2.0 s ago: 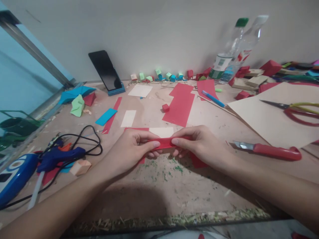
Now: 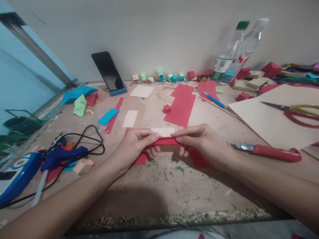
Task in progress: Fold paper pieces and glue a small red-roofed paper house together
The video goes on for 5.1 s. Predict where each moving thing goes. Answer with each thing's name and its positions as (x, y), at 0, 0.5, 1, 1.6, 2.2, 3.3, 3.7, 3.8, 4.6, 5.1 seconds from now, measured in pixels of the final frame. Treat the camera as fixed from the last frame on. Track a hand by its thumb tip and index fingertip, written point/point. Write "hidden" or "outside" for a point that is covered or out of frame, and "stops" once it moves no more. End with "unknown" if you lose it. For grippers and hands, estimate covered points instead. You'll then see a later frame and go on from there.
left hand: (163, 135)/(162, 144) (164, 139)/(164, 145) (164, 140)/(164, 148) (160, 135)/(159, 147) (165, 142)/(164, 155) (167, 144)/(168, 149) (167, 145)/(169, 149) (167, 145)/(168, 149) (164, 144)/(168, 143) (162, 143)/(163, 145)
right hand: (174, 139)/(169, 139) (168, 140)/(174, 151) (170, 140)/(173, 150) (171, 137)/(174, 149) (171, 140)/(170, 152) (169, 142)/(171, 151) (169, 145)/(173, 152) (169, 144)/(173, 152) (171, 146)/(175, 149) (171, 142)/(167, 141)

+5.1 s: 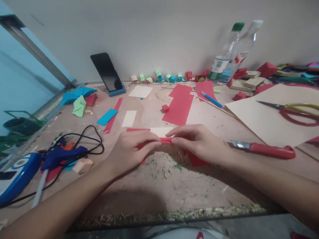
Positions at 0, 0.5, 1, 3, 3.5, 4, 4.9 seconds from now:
folded red paper strip: (165, 140) (164, 139) (165, 143) (175, 157) (171, 135) (168, 141) (171, 154)
left hand: (160, 142)/(161, 144) (162, 138)/(162, 135) (159, 142)/(160, 147) (164, 165)/(162, 172) (167, 131)/(169, 138) (168, 137)/(170, 144) (167, 154)/(170, 155)
right hand: (169, 141)/(165, 140) (172, 140)/(166, 140) (171, 145)/(167, 151) (187, 165)/(196, 172) (172, 136)/(173, 148) (171, 141)/(167, 149) (173, 158)/(172, 160)

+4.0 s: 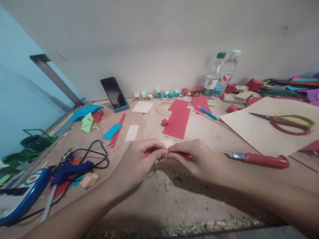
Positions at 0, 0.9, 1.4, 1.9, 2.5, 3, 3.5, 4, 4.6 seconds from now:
folded red paper strip: (167, 153) (170, 166) (168, 158) (171, 158) (170, 160) (170, 161) (170, 161) (170, 164) (169, 164)
left hand: (167, 150)/(169, 156) (167, 166)/(169, 167) (168, 159)/(169, 158) (169, 158)/(174, 160) (166, 158)/(172, 164) (170, 160)/(171, 163) (169, 161)/(171, 164) (171, 167)/(171, 161) (169, 166)/(173, 165)
right hand: (170, 154)/(167, 161) (172, 170)/(172, 172) (175, 165)/(173, 170) (174, 158)/(179, 167) (176, 161)/(170, 163) (177, 161)/(171, 164) (176, 158)/(173, 162) (174, 162)/(170, 164) (172, 162)/(171, 166)

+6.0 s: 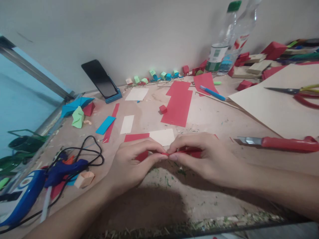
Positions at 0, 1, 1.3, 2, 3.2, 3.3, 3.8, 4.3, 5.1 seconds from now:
folded red paper strip: (168, 155) (165, 151) (164, 150) (169, 154) (170, 164) (170, 165) (170, 161) (166, 155) (168, 156)
left hand: (163, 152)/(166, 155) (162, 150)/(165, 154) (164, 150)/(164, 153) (166, 156)/(169, 158) (170, 166)/(169, 168) (172, 167)/(170, 169) (169, 161)/(173, 161) (164, 154)/(166, 156) (167, 164)/(169, 156)
right hand: (171, 155)/(168, 160) (172, 158)/(165, 157) (171, 156)/(163, 159) (174, 154)/(169, 153) (176, 160)/(168, 160) (175, 161)/(169, 163) (172, 157)/(171, 161) (172, 157)/(161, 156) (167, 157)/(171, 170)

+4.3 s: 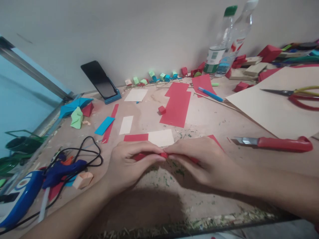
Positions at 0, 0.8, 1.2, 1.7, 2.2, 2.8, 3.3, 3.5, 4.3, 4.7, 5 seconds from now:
left hand: (163, 154)/(165, 156) (166, 164)/(168, 156) (163, 160)/(166, 155) (164, 157)/(166, 158) (164, 157)/(164, 160) (163, 154)/(168, 158) (165, 156)/(164, 153) (165, 155)/(163, 153) (166, 157)/(168, 157) (167, 160)/(169, 160) (163, 158)/(166, 157)
right hand: (171, 157)/(160, 156) (166, 157)/(169, 170) (165, 161)/(164, 166) (170, 156)/(165, 160) (169, 159)/(169, 165) (167, 163)/(175, 162) (173, 159)/(165, 159) (173, 158)/(163, 159) (176, 155)/(172, 159) (174, 155)/(171, 157) (172, 153)/(172, 154)

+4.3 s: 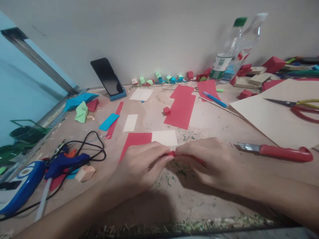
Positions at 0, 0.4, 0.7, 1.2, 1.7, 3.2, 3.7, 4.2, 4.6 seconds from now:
folded red paper strip: (172, 154) (172, 156) (170, 153) (169, 157) (171, 163) (168, 158) (169, 165) (176, 178) (179, 182)
left hand: (171, 157)/(172, 157) (172, 160)/(174, 159) (168, 157)/(170, 157) (166, 160)/(170, 162) (168, 165)/(169, 169) (167, 161)/(167, 157) (170, 165)/(171, 170) (178, 180)/(178, 182) (179, 186)/(181, 185)
right hand: (181, 155)/(176, 159) (179, 155)/(176, 157) (177, 153)/(176, 154) (177, 156)/(176, 159) (176, 161)/(174, 162) (175, 158)/(170, 163) (176, 165)/(173, 172) (181, 189)/(182, 181) (181, 195)/(183, 177)

